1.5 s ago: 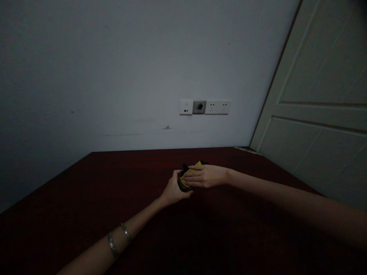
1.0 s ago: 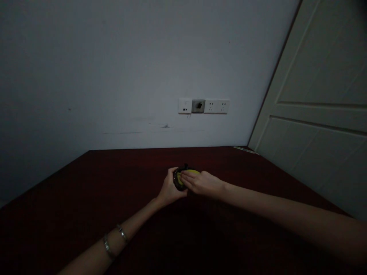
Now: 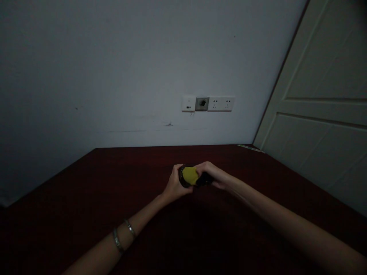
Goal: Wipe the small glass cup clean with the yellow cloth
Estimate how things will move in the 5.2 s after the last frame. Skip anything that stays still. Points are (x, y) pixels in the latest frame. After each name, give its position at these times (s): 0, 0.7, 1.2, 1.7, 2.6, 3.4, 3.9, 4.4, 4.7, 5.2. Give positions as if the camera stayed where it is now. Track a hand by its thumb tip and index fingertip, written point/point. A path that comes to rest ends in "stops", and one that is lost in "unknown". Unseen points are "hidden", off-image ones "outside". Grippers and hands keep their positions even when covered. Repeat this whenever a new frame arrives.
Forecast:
small glass cup: (184, 176) (188, 160) (181, 159) (185, 169) (180, 160) (178, 159) (178, 156) (177, 164) (176, 168) (178, 164)
yellow cloth with black trim: (194, 176) (208, 142) (191, 150) (193, 163) (187, 160) (184, 165) (189, 159) (181, 160) (185, 163) (187, 163)
left hand: (192, 187)/(183, 166) (186, 161)/(190, 154) (176, 147)/(190, 157) (186, 156)/(194, 168) (180, 148)/(184, 158) (177, 149)/(182, 156) (177, 145)/(183, 150) (181, 151)/(189, 166) (182, 154)/(189, 171) (181, 152)/(182, 164)
right hand: (199, 175)/(195, 176) (213, 145)/(205, 137) (203, 161)/(190, 154) (198, 174)/(186, 174) (187, 170)/(180, 160) (185, 168)/(178, 168) (197, 162)/(189, 156) (193, 172)/(178, 168) (190, 173)/(179, 174) (187, 173)/(177, 168)

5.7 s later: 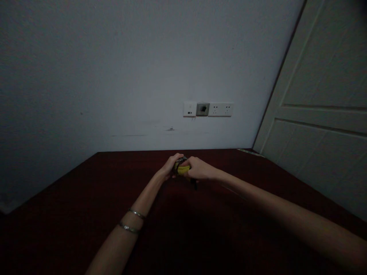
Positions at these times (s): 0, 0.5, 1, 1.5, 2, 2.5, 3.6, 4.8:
yellow cloth with black trim: (186, 172) (185, 166) (197, 156) (185, 166) (188, 169) (191, 171) (188, 172) (206, 143)
left hand: (183, 155)/(183, 164) (178, 152)/(186, 157) (176, 152)/(185, 163) (184, 156)/(190, 174) (183, 160)/(188, 176) (184, 158)/(186, 169) (180, 153)/(184, 160) (177, 152)/(189, 160)
right hand: (187, 175)/(181, 176) (188, 165)/(186, 162) (201, 162)/(192, 147) (190, 178)/(180, 175) (192, 177)/(179, 175) (188, 179)/(181, 171) (197, 173)/(183, 169) (207, 143)/(204, 138)

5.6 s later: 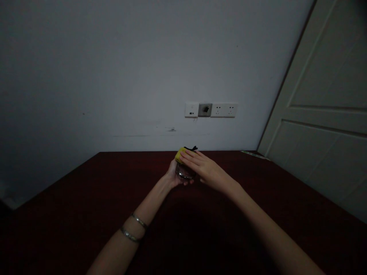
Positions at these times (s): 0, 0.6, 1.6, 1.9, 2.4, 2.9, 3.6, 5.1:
small glass cup: (185, 170) (178, 161) (174, 161) (180, 162) (182, 164) (182, 167) (182, 171) (175, 163)
yellow cloth with black trim: (184, 154) (187, 152) (191, 164) (201, 150) (183, 154) (177, 165) (197, 156) (181, 169)
left hand: (184, 156)/(196, 168) (173, 154)/(183, 155) (167, 156)/(176, 155) (173, 156)/(185, 156) (176, 155)/(182, 156) unknown
right hand: (196, 174)/(179, 157) (200, 169)/(181, 151) (199, 171)/(185, 152) (204, 156)/(199, 137) (192, 170)/(180, 150) (197, 179)/(175, 164) (209, 164)/(195, 149) (191, 186)/(174, 167)

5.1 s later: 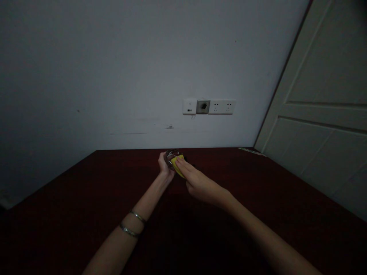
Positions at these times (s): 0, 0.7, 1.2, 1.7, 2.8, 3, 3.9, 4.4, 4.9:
small glass cup: (173, 160) (182, 167) (180, 159) (178, 164) (176, 160) (176, 160) (182, 164) (179, 158) (179, 160)
yellow cloth with black trim: (179, 165) (186, 156) (174, 166) (184, 165) (184, 160) (183, 162) (190, 157) (177, 162) (191, 159)
left hand: (167, 153)/(173, 152) (178, 155)/(186, 160) (173, 154)/(179, 156) (176, 154)/(184, 160) (173, 151)/(181, 154) (172, 152)/(179, 154) (176, 155)/(185, 157) (174, 151)/(180, 152) (177, 152)/(187, 155)
right hand: (189, 181)/(172, 164) (194, 168)/(185, 147) (187, 180)/(169, 163) (203, 173)/(179, 165) (199, 174)/(179, 158) (195, 176)/(179, 160) (197, 166)/(187, 146) (195, 178)/(172, 163) (204, 164)/(187, 148)

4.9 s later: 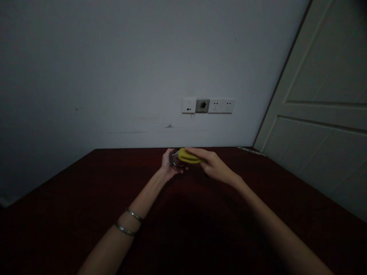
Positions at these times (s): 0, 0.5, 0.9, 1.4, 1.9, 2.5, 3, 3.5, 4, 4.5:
small glass cup: (178, 159) (179, 156) (180, 156) (179, 156) (182, 161) (184, 165) (184, 168) (186, 173) (187, 176) (189, 167)
yellow cloth with black trim: (190, 157) (197, 155) (197, 157) (197, 160) (204, 163) (199, 152) (192, 155) (195, 163) (197, 168) (200, 164)
left hand: (176, 150)/(186, 153) (172, 149)/(181, 148) (174, 149)/(182, 149) (173, 149)/(182, 150) (177, 151)/(191, 156) (179, 151)/(193, 165) (178, 151)/(195, 169) (182, 154)/(198, 174) (187, 158)/(199, 177) (179, 152)/(195, 163)
right hand: (203, 162)/(186, 146) (200, 158)/(197, 144) (198, 160)/(196, 145) (197, 162)/(193, 152) (200, 156)/(199, 154) (200, 150)/(204, 147) (197, 148)/(196, 154) (193, 161)/(193, 159) (192, 169)/(192, 158) (194, 159)/(198, 153)

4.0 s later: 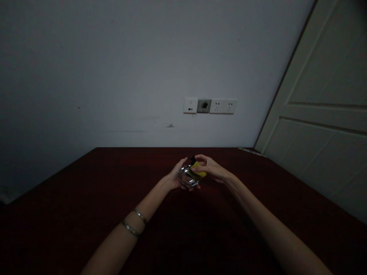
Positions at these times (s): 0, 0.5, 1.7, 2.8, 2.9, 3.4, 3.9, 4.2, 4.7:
small glass cup: (189, 176) (191, 167) (186, 160) (181, 163) (181, 164) (185, 164) (185, 166) stops
yellow cloth with black trim: (198, 169) (202, 165) (204, 157) (191, 159) (193, 156) (202, 154) (193, 160) (191, 159) (191, 159)
left hand: (189, 159)/(200, 178) (181, 153)/(197, 164) (179, 154)/(189, 164) (176, 155)/(187, 161) (176, 155)/(187, 162) (179, 155)/(189, 163) (180, 155)/(189, 163) (180, 154)/(191, 162) (180, 155)/(192, 160)
right hand: (194, 169)/(194, 159) (196, 160)/(199, 154) (206, 147)/(205, 149) (187, 173)/(191, 147) (191, 167)/(193, 147) (202, 155)/(205, 141) (191, 166)/(185, 153) stops

